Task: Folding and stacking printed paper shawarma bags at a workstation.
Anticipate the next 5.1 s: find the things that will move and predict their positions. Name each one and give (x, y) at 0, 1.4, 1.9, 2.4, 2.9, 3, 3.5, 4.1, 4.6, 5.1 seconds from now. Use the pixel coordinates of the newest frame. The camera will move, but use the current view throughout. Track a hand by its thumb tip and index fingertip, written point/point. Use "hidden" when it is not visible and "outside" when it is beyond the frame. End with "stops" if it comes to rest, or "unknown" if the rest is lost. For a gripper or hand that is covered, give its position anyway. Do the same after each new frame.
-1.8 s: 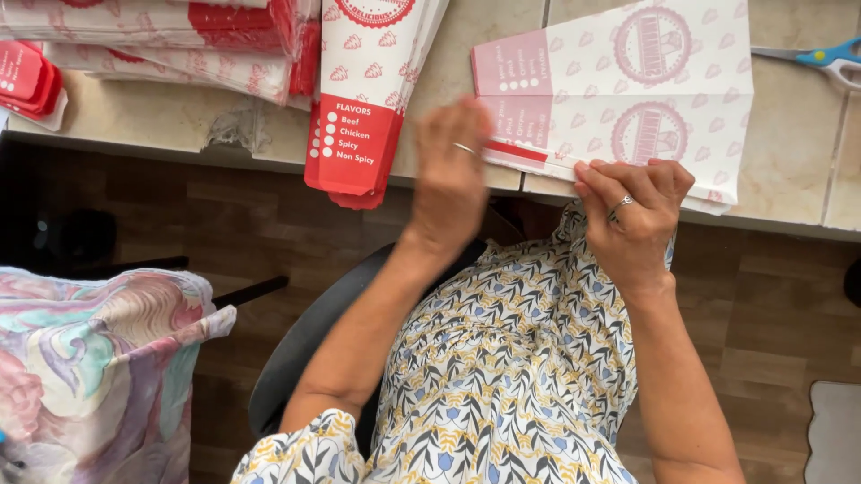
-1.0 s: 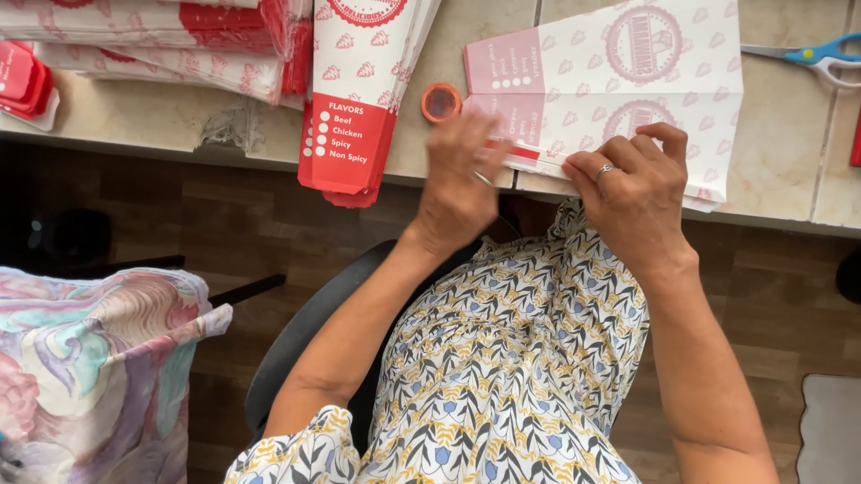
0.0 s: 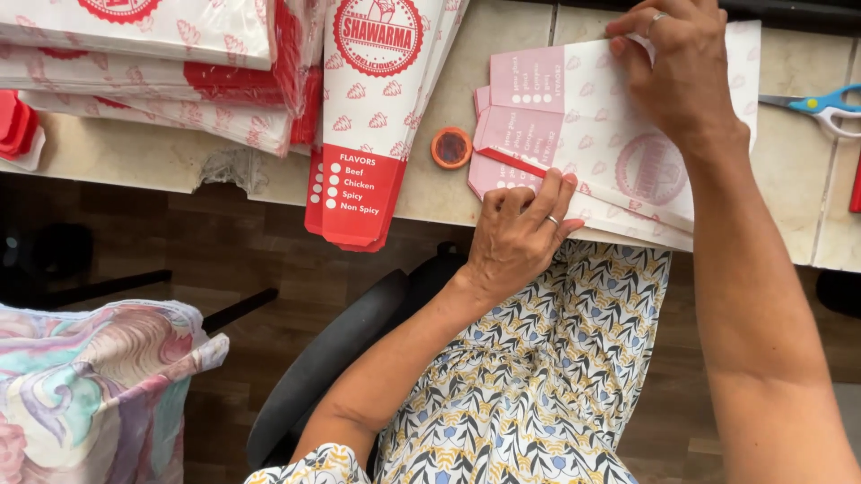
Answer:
red and white shawarma paper bag: (622, 124) (627, 166) (634, 165) (639, 169) (639, 168) (639, 169) (634, 168) (628, 161) (625, 150) (637, 162)
small orange round cap: (451, 148) (451, 148) (451, 148) (451, 148) (451, 148) (451, 148) (451, 148) (451, 148) (577, 152) (510, 134)
left hand: (583, 218)/(570, 177) (534, 162)/(529, 170) (525, 158)/(530, 165) (516, 159)/(531, 166) (530, 157)/(535, 170) (536, 154)/(533, 171) (550, 194)/(572, 177) (594, 241)/(582, 198) (595, 256)/(600, 186) (594, 251)/(599, 194)
right hand: (620, 42)/(611, 32) (593, 191)/(594, 191) (682, 218)/(681, 226) (678, 223)/(681, 227) (687, 222)/(684, 224) (684, 225)/(684, 227) (678, 228)/(661, 216) (553, 166)/(566, 156) (566, 155)/(565, 146) (504, 132)/(498, 123)

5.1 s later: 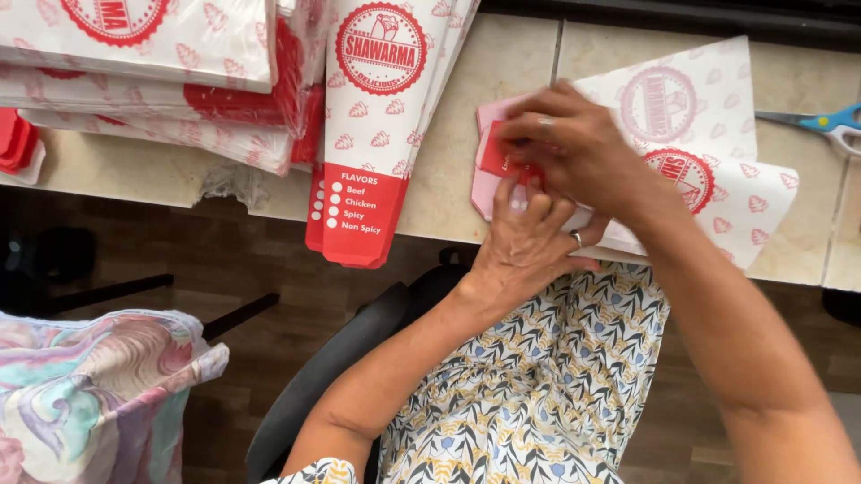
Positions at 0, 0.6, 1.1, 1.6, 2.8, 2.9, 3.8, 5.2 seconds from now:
red and white shawarma paper bag: (643, 177) (648, 173) (643, 181) (638, 182) (632, 172) (635, 160) (375, 124) (373, 126)
red and white shawarma paper bag: (632, 121) (632, 121) (632, 121) (632, 121) (632, 121) (632, 121) (632, 121) (630, 152)
small orange round cap: (514, 148) (514, 140) (806, 174) (736, 230) (818, 193) (821, 192) (812, 197) (812, 197)
left hand: (599, 265)/(605, 209) (603, 262)/(614, 205) (608, 263)/(618, 204) (605, 264)/(617, 201) (576, 187)/(591, 180) (576, 164)/(633, 149) (409, 174)/(344, 155) (576, 237)/(572, 222)
right hand: (508, 146)/(501, 138) (502, 151)/(497, 142) (785, 169)/(814, 155) (723, 231)/(736, 221) (799, 193)/(818, 182) (796, 192)/(821, 178) (770, 195)/(838, 191) (654, 253)/(661, 248)

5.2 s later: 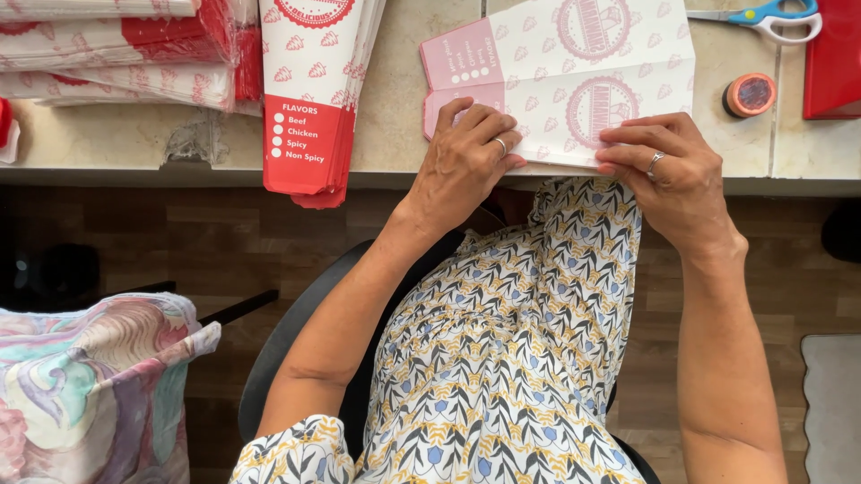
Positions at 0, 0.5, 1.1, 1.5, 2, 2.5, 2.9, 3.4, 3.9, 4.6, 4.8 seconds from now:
left hand: (523, 158)/(515, 141) (526, 155)/(516, 139) (528, 142)/(509, 142) (527, 135)/(510, 138) (466, 134)/(456, 137) (457, 142)/(443, 139) (455, 123)/(441, 133) (454, 121)/(441, 131) (478, 142)/(484, 135) (506, 183)/(518, 138) (512, 204)/(523, 144)
right hand: (596, 161)/(600, 153) (603, 150)/(599, 151) (565, 143)/(573, 146) (523, 145)/(536, 140) (508, 147)/(514, 148) (506, 145)/(515, 150) (515, 139)/(521, 137) (516, 141)/(519, 135) (510, 144)/(526, 137) (550, 147)/(568, 141) (549, 151)/(573, 147)

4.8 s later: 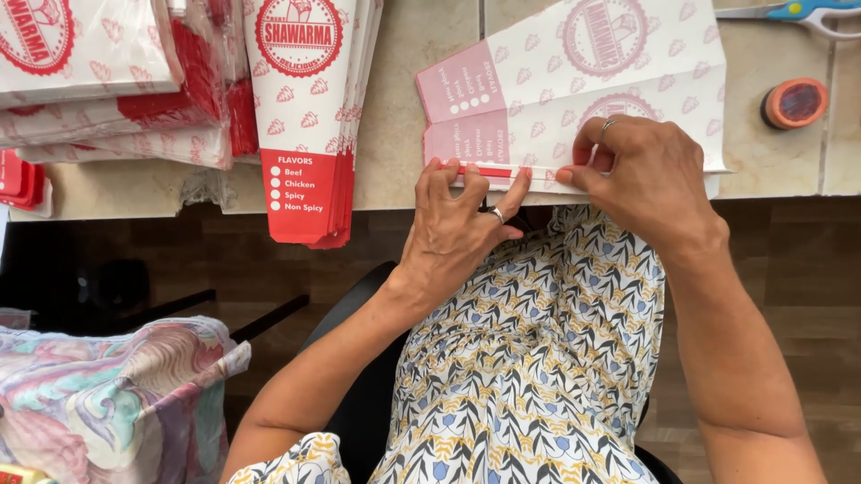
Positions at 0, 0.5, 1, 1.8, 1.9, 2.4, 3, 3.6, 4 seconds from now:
red and white shawarma paper bag: (584, 95) (586, 94) (583, 92) (582, 93) (582, 92) (583, 92) (582, 93) (576, 94) (563, 96)
small orange round cap: (795, 104) (795, 104) (795, 104) (795, 104) (795, 104) (625, 181) (729, 186) (551, 176) (493, 174)
left hand: (522, 231)/(528, 174) (513, 251)/(560, 171) (514, 233)/(562, 170) (516, 230)/(559, 169) (516, 230)/(559, 169) (513, 221)/(557, 168) (517, 220)/(557, 169) (519, 196)/(502, 160) (526, 204)/(502, 159)
right hand: (559, 174)/(585, 168) (615, 171)/(628, 167) (619, 176)/(658, 176) (750, 155)/(748, 150) (759, 119)/(801, 112) (604, 197)/(614, 173) (700, 188)/(730, 177) (524, 193)/(537, 148) (487, 199)/(518, 134)

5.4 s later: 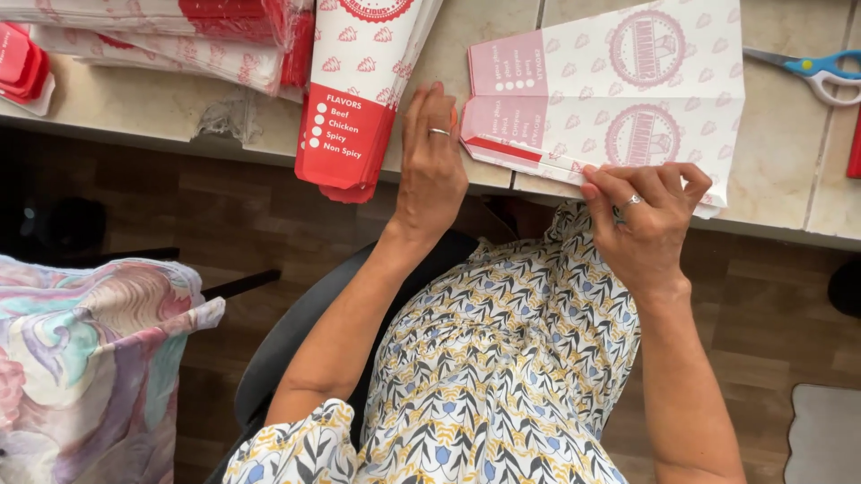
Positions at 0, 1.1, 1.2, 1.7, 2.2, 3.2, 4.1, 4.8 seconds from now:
red and white shawarma paper bag: (615, 98) (619, 83) (615, 82) (612, 96) (616, 124) stops
left hand: (451, 124)/(449, 127) (574, 192)/(566, 147) (572, 192)/(564, 148) (573, 190)/(564, 147) (573, 189)/(564, 149) (515, 120)/(522, 133) (515, 127)/(520, 145) (582, 200)/(598, 150)
right hand: (584, 174)/(586, 172) (594, 119)/(600, 130) (622, 58)/(627, 51) (651, 11)/(653, 15) (582, 151)/(586, 155) (668, 186)/(672, 182) (672, 186)/(674, 188) (694, 202)/(646, 179)

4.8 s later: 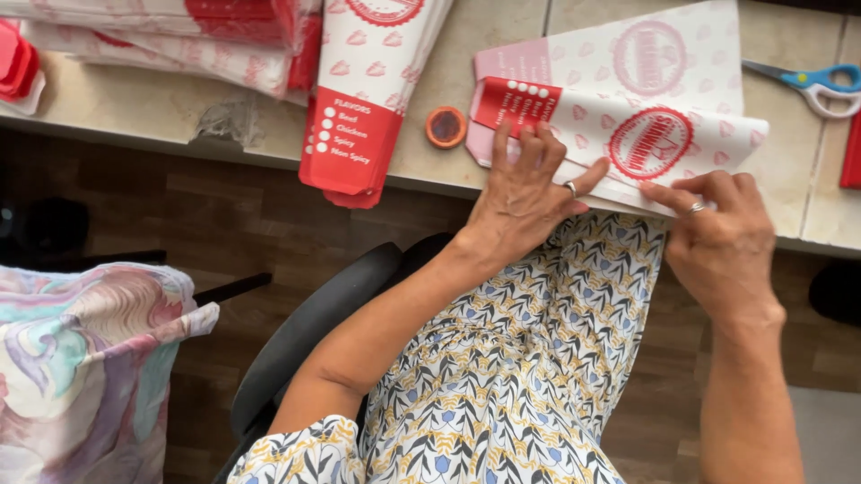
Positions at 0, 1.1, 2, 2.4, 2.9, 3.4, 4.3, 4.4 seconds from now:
red and white shawarma paper bag: (624, 134) (623, 125) (622, 130) (617, 142) (620, 138) (625, 134) (618, 123) (623, 91)
small orange round cap: (445, 126) (487, 92) (491, 92) (747, 149) (708, 188) (508, 102) (780, 149) (779, 147)
left hand: (583, 207)/(601, 158) (582, 208)/(599, 175) (582, 214)/(606, 164) (586, 214)/(607, 164) (586, 209)/(610, 162) (587, 209)/(604, 167) (569, 123)/(646, 118) (527, 98)/(536, 107)
right hand: (695, 210)/(648, 187) (473, 97)/(467, 85) (482, 100)/(472, 86) (727, 149)/(749, 134) (695, 188)/(709, 176) (494, 103)/(491, 90) (763, 141)/(782, 129) (762, 141)/(781, 129)

